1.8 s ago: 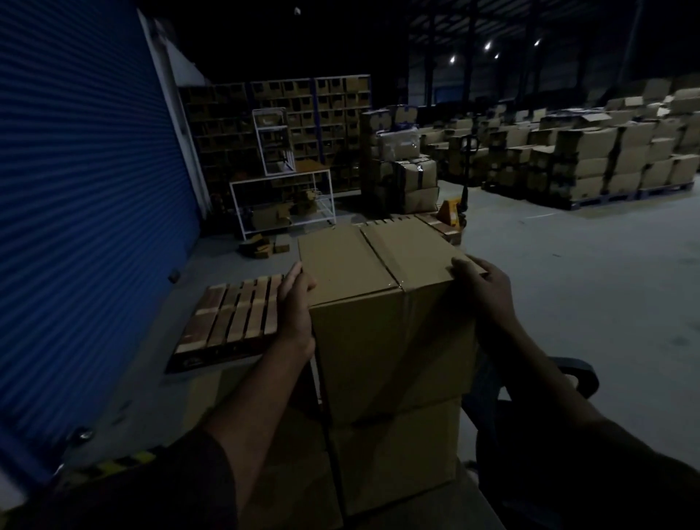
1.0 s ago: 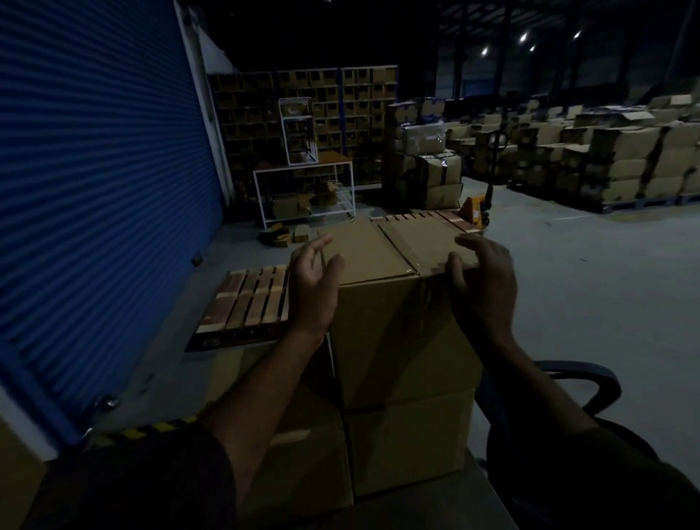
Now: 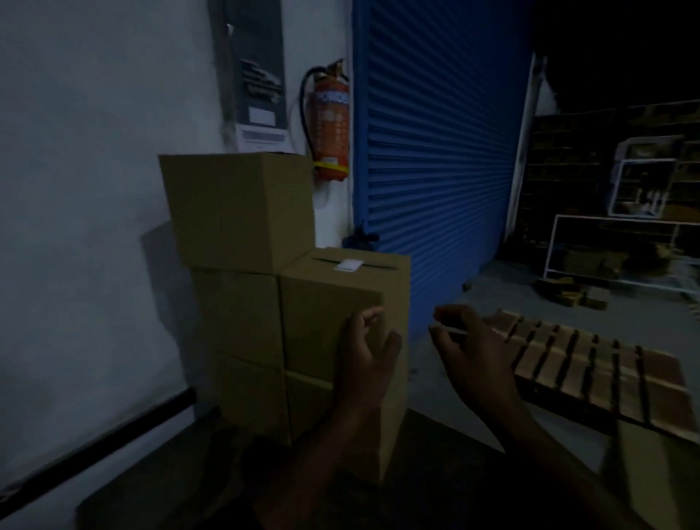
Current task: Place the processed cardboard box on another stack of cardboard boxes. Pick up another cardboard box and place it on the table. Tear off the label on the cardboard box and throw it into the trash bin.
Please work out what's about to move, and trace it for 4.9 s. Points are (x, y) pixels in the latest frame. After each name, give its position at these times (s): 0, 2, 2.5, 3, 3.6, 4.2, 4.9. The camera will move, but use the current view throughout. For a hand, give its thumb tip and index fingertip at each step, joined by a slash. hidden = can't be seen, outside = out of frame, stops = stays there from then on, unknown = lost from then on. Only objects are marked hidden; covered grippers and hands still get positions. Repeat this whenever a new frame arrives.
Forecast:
taped cardboard box: (241, 211) hidden hidden outside outside outside outside

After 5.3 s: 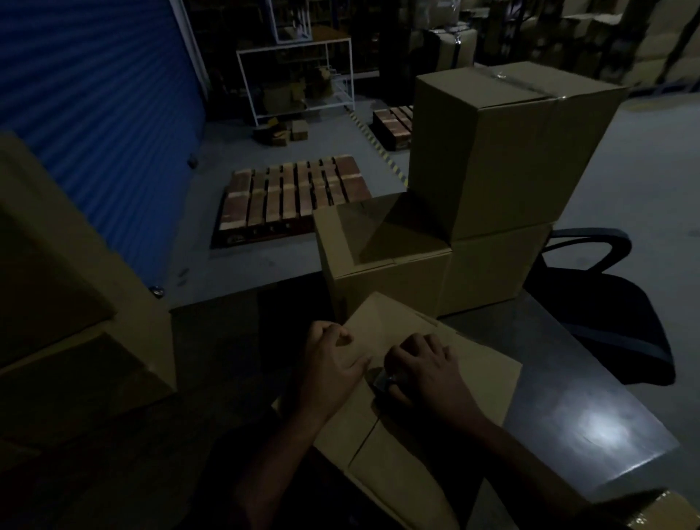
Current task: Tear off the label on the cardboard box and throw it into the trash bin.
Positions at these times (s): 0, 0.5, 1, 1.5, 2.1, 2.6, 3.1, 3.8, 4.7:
taped cardboard box: (400, 410) (417, 419) (430, 422) (429, 424) (429, 424) (428, 425) (428, 423) (441, 419) (436, 415)
white barcode label: (382, 376) (406, 385) (419, 390) (423, 395) (423, 393) (424, 403) (432, 400) (430, 388) (444, 390)
left hand: (369, 350)/(352, 336) (400, 349)/(393, 319) (395, 360)/(384, 330) (395, 362)/(382, 351) (395, 363)/(384, 352) (395, 364)/(383, 354) (405, 348)/(376, 313) (401, 383)/(359, 354) (406, 330)/(385, 294)
right hand: (384, 379)/(387, 363) (399, 384)/(401, 367) (414, 381)/(423, 371) (412, 386)/(415, 373) (409, 385)/(411, 369) (429, 386)/(437, 384) (470, 437)/(490, 407) (431, 395)/(442, 373) (471, 422)/(488, 416)

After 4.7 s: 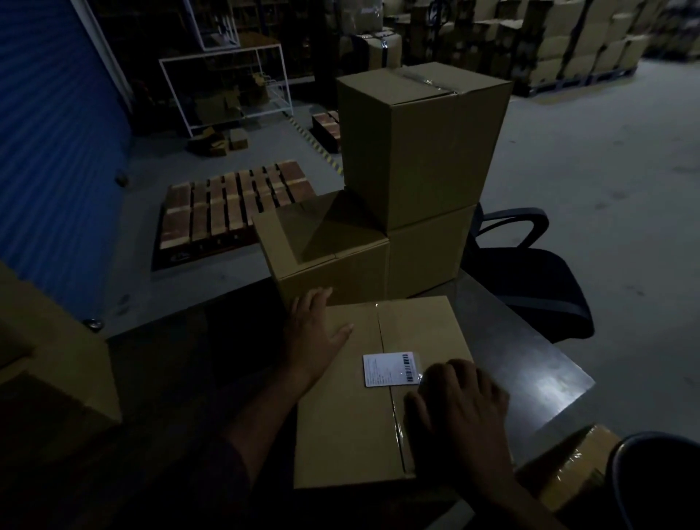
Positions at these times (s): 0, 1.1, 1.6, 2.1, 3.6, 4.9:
white barcode label: (390, 369) (378, 376) (374, 379) (380, 378) (378, 368) (376, 364)
left hand: (351, 320)/(329, 288) (361, 352)/(344, 354) (360, 353)/(345, 356) (358, 354)/(343, 357) (353, 372)/(316, 371) (349, 351)/(339, 358)
right hand: (414, 393)/(430, 385) (384, 354)/(395, 350) (380, 361)/(387, 349) (391, 361)/(399, 359) (383, 338)/(386, 331) (366, 359)/(370, 345)

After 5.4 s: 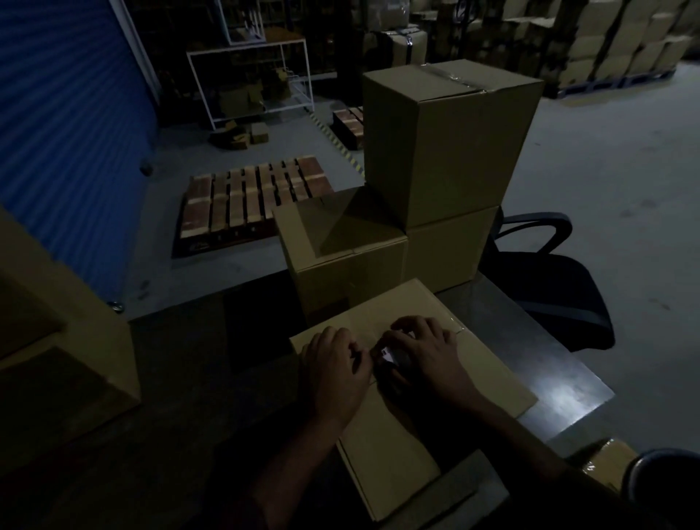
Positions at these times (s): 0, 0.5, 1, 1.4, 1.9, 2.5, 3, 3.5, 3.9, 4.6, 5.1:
taped cardboard box: (407, 391) (409, 391) (396, 396) (399, 395) (399, 398) (400, 396) (417, 401) (416, 402) (414, 402) (397, 395) (393, 386)
white barcode label: (390, 358) (397, 364) (386, 371) (381, 371) (384, 372) (399, 375) (409, 379) (406, 377) (420, 362) (525, 382) outside
left hand: (364, 346)/(354, 351) (365, 336)/(344, 321) (345, 365)/(301, 356) (362, 347)/(338, 356) (357, 349)/(336, 357) (358, 375)/(329, 367) (389, 364)/(379, 352) (401, 362)/(390, 355) (397, 352)/(387, 357) (490, 363)/(475, 365) outside
right hand: (380, 358)/(382, 343) (421, 389)/(433, 377) (415, 352)/(409, 340) (389, 371)/(401, 355) (394, 371)/(409, 358) (424, 369)/(422, 333) (427, 362)/(424, 347) (426, 358)/(426, 348) (436, 353)/(432, 351) (546, 401)/(549, 390) outside

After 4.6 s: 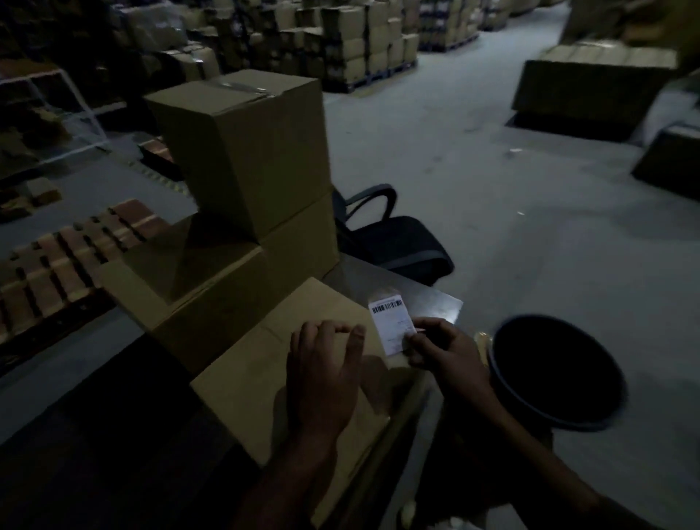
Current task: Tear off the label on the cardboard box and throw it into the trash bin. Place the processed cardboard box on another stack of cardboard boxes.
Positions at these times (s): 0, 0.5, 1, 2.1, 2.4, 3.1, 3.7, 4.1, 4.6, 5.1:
taped cardboard box: (306, 393) (299, 388) (299, 388) (299, 388) (301, 397) (28, 314) (109, 159) (140, 190) (142, 207) (142, 207)
white barcode label: (392, 323) (545, 357) (553, 356) hidden hidden hidden hidden hidden hidden hidden
left hand: (358, 322)/(352, 330) (549, 363)/(532, 356) (546, 364)/(528, 355) (351, 329)/(337, 325) (283, 402)/(207, 421) outside outside outside outside unknown
right hand: (410, 330)/(409, 321) (553, 367)/(553, 368) (566, 370)/(567, 370) (373, 319)/(363, 304) (348, 338)/(337, 305) (200, 242)/(186, 185) (153, 69)/(156, 54) (171, 120)/(169, 120) (5, 165)/outside outside

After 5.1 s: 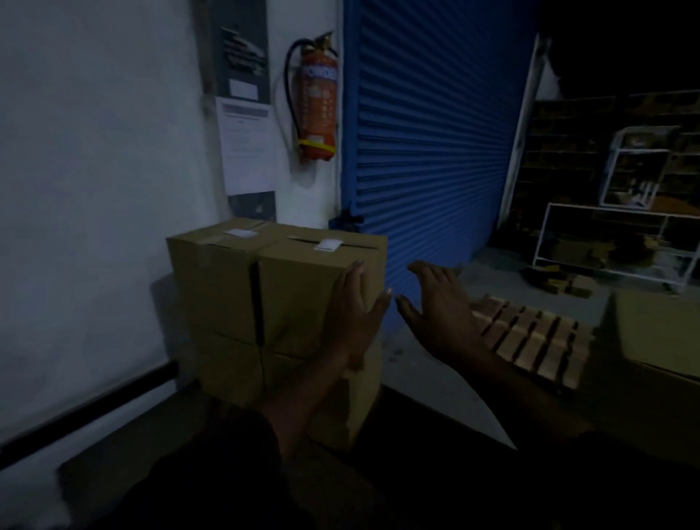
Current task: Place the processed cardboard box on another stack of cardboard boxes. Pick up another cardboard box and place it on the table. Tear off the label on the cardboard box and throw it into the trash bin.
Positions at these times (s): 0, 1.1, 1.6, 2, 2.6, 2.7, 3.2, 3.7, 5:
cardboard box with barcode label: (319, 297) (314, 296) (376, 413) outside outside outside outside outside outside
left hand: (389, 284)/(361, 259) (294, 251)/(268, 232) (321, 358)/(304, 349) outside outside outside outside outside outside
right hand: (399, 292)/(413, 267) (349, 266)/(374, 258) (422, 433)/(466, 403) outside outside outside outside outside outside

